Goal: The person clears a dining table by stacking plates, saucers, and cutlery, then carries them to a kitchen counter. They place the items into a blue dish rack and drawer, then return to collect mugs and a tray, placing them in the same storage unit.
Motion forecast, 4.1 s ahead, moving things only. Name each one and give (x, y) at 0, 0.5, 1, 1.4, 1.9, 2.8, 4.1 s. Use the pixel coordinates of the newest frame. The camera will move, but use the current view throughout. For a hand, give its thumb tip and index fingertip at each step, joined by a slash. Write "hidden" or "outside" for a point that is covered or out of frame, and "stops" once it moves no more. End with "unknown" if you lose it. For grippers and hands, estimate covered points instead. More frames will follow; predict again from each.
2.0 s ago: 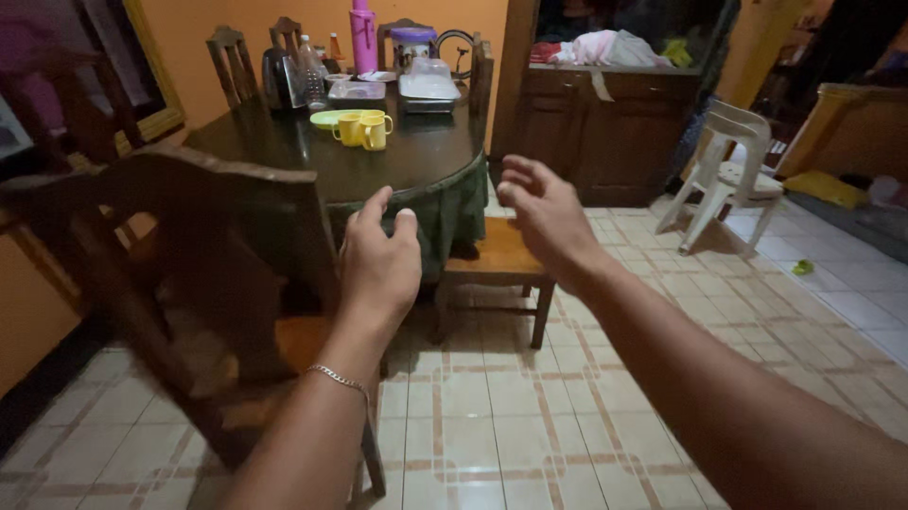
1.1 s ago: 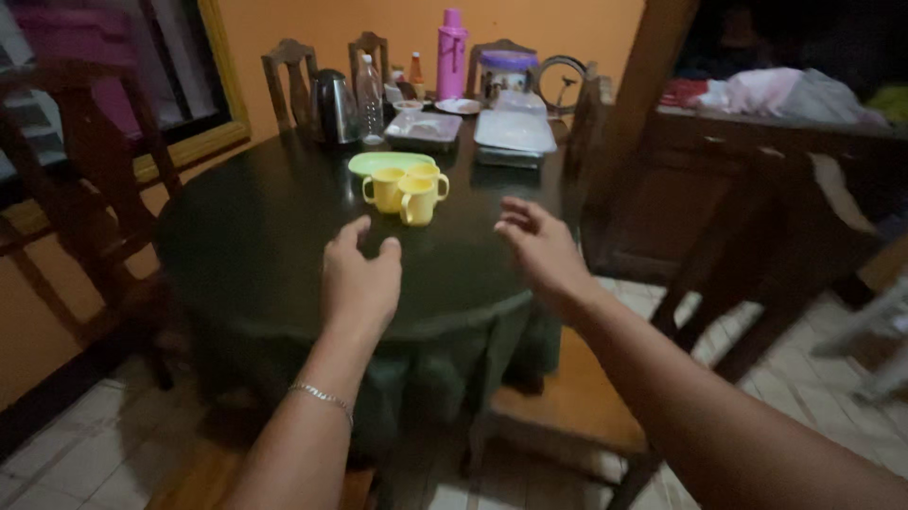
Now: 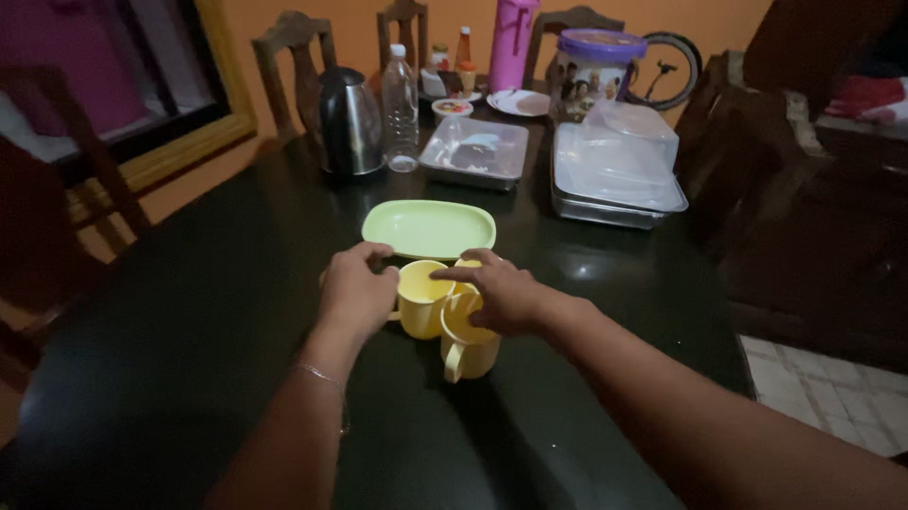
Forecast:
light green oval tray: (428, 228) (428, 228) (422, 234) (378, 248) (229, 259) hidden hidden
three yellow plastic mugs: (454, 312) (459, 317) (457, 314) (450, 311) (402, 340) hidden hidden
left hand: (393, 269)/(386, 249) (401, 267)/(395, 240) (405, 266)/(398, 258) (369, 275)/(359, 268) (222, 301)/(197, 293) unknown
right hand: (479, 328)/(434, 278) (467, 321)/(451, 303) (467, 314)/(454, 297) (462, 302)/(447, 281) (417, 323)/(395, 297) unknown

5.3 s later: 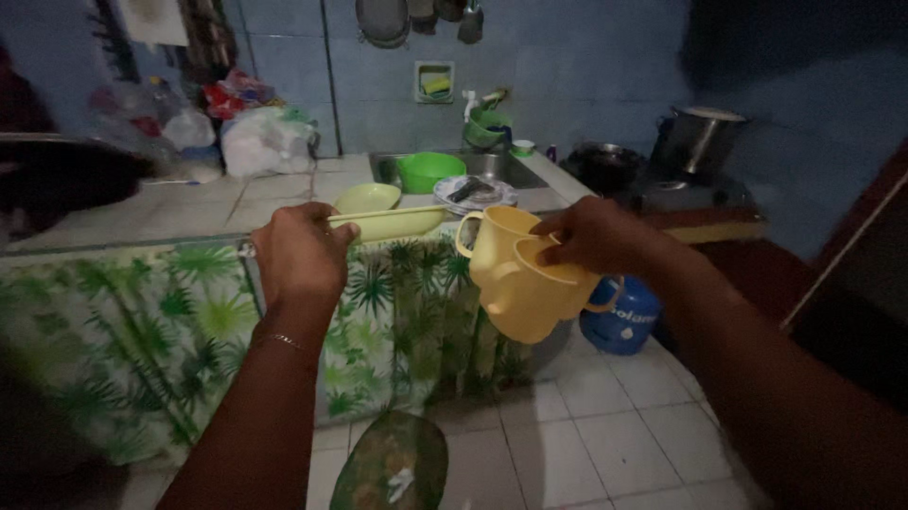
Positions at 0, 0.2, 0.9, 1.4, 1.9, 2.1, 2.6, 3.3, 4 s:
light green oval tray: (372, 224) (376, 176) (388, 129) (395, 122) (407, 119) (406, 120) (399, 120) (375, 127) (385, 99)
light green oval tray: (367, 197) (367, 197) (367, 197) (367, 197) (367, 197) (367, 197) (367, 197) (385, 129) (398, 103)
three yellow plastic mugs: (525, 272) (511, 226) (501, 132) (519, 123) (524, 115) (525, 114) (523, 112) (474, 87) (425, 115)
left hand: (354, 231)/(329, 210) (371, 202)/(353, 191) (386, 151)/(378, 149) (391, 148)/(381, 148) (395, 148)/(389, 151) (391, 148)/(383, 150) (397, 155)/(386, 155) (372, 158)/(360, 157) (371, 117)/(365, 120)
right hand: (545, 261)/(535, 237) (527, 223)/(520, 206) (515, 133)/(512, 126) (531, 122)/(530, 116) (536, 114)/(535, 109) (537, 112)/(536, 107) (533, 109)/(531, 106) (476, 93)/(471, 89) (420, 127)/(411, 122)

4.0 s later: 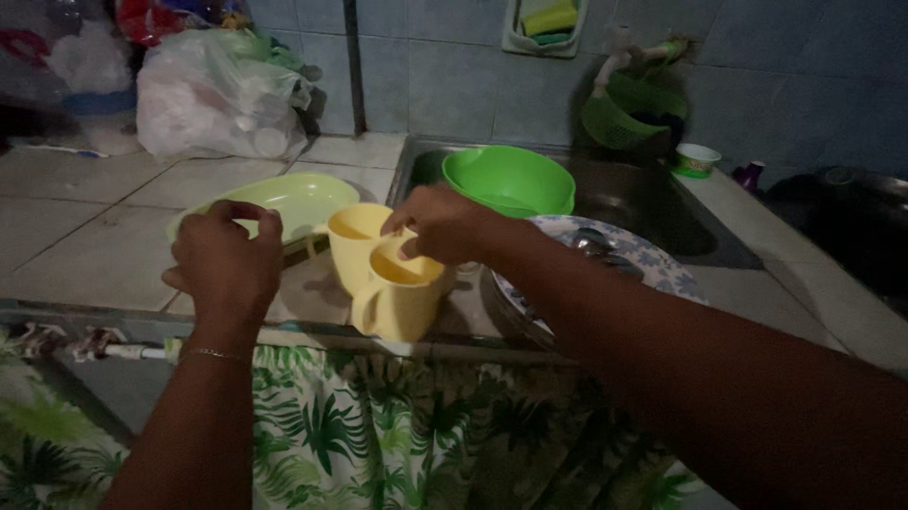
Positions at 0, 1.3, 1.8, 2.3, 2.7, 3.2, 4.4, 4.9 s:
small blue-flowered saucers: (561, 339) (561, 339) (561, 339) (561, 339) (553, 308) (542, 269) (590, 252) (886, 368)
bunch of metal spoons and forks: (599, 251) (599, 251) (596, 263) (605, 185) (644, 202) (620, 237) (787, 255) outside
left hand: (273, 222)/(260, 225) (559, 323)/(538, 248) (554, 332)/(556, 284) (588, 206)/(600, 223) (619, 195)/(642, 230) (519, 275)/(504, 266) (591, 238)/(573, 243) outside/(851, 345)
right hand: (402, 259)/(387, 234) (659, 247)/(666, 230) (668, 231)/(677, 212) (632, 166)/(593, 210) (633, 158)/(572, 196) (614, 226)/(585, 228) (765, 243)/(744, 249) outside

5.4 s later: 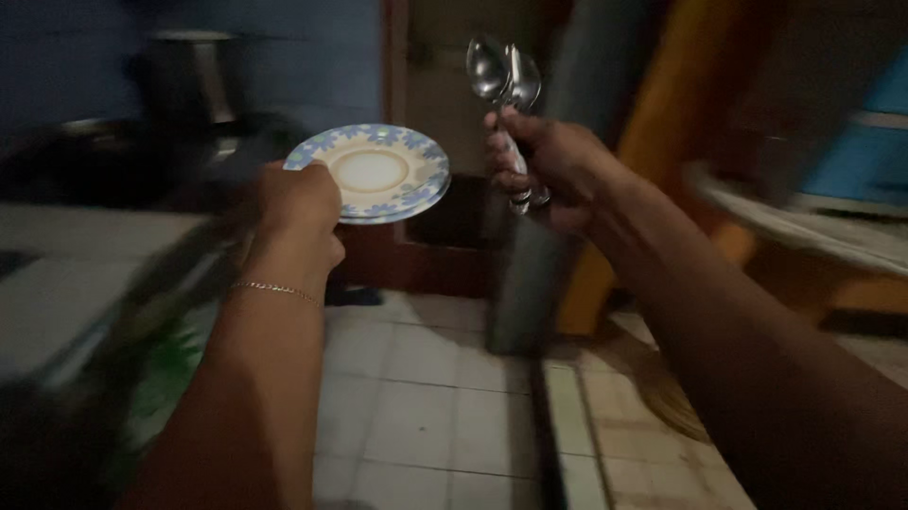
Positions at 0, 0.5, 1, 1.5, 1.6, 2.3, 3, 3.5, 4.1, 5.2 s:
small blue-flowered saucers: (369, 173) (610, 159) (788, 100) (822, 42) (825, 35) outside outside outside outside (888, 52)
bunch of metal spoons and forks: (512, 120) (838, 98) outside outside outside outside outside outside outside outside
blue plastic drawer: (858, 167) (858, 167) (858, 167) (858, 167) (858, 167) (858, 167) (858, 167) (858, 167) (858, 167) (835, 142)
left hand: (317, 166)/(298, 166) (556, 153)/(551, 154) (727, 95)/(717, 97) (759, 41)/(753, 49) (762, 36)/(760, 43) outside outside outside outside (797, 62)/(779, 70)
right hand: (512, 107)/(492, 125) (797, 88)/(747, 112) outside outside outside outside outside outside outside (843, 149)/(795, 184)

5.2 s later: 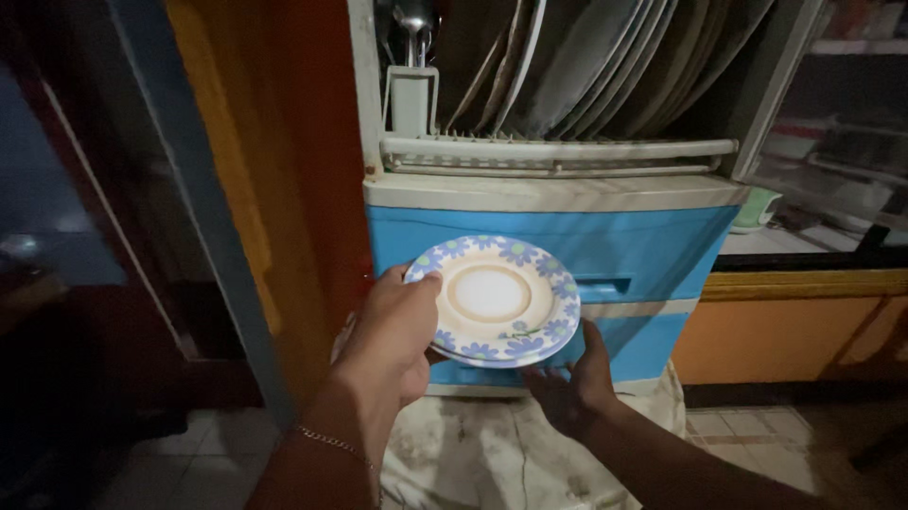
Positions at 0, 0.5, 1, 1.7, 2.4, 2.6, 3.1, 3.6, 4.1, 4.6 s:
small blue-flowered saucers: (491, 299) (449, 320) (469, 359) (474, 393) (480, 386) (480, 386) hidden hidden hidden hidden
blue plastic drawer: (546, 354) (549, 356) (558, 444) (580, 494) (582, 471) (568, 445) (561, 391) (581, 431) hidden hidden
left hand: (432, 270)/(431, 269) (395, 309)/(406, 311) (421, 334)/(424, 337) (428, 365)/(434, 368) (437, 364)/(432, 360) (429, 356)/(427, 355) (409, 341)/(414, 327) (200, 474)/(211, 463) unknown
right hand: (590, 324)/(562, 359) (581, 331)/(545, 354) (608, 414)/(569, 461) (603, 456)/(607, 471) (564, 468)/(586, 467) (550, 463)/(576, 426) (552, 376)/(562, 402) (378, 437)/(365, 439) outside unknown

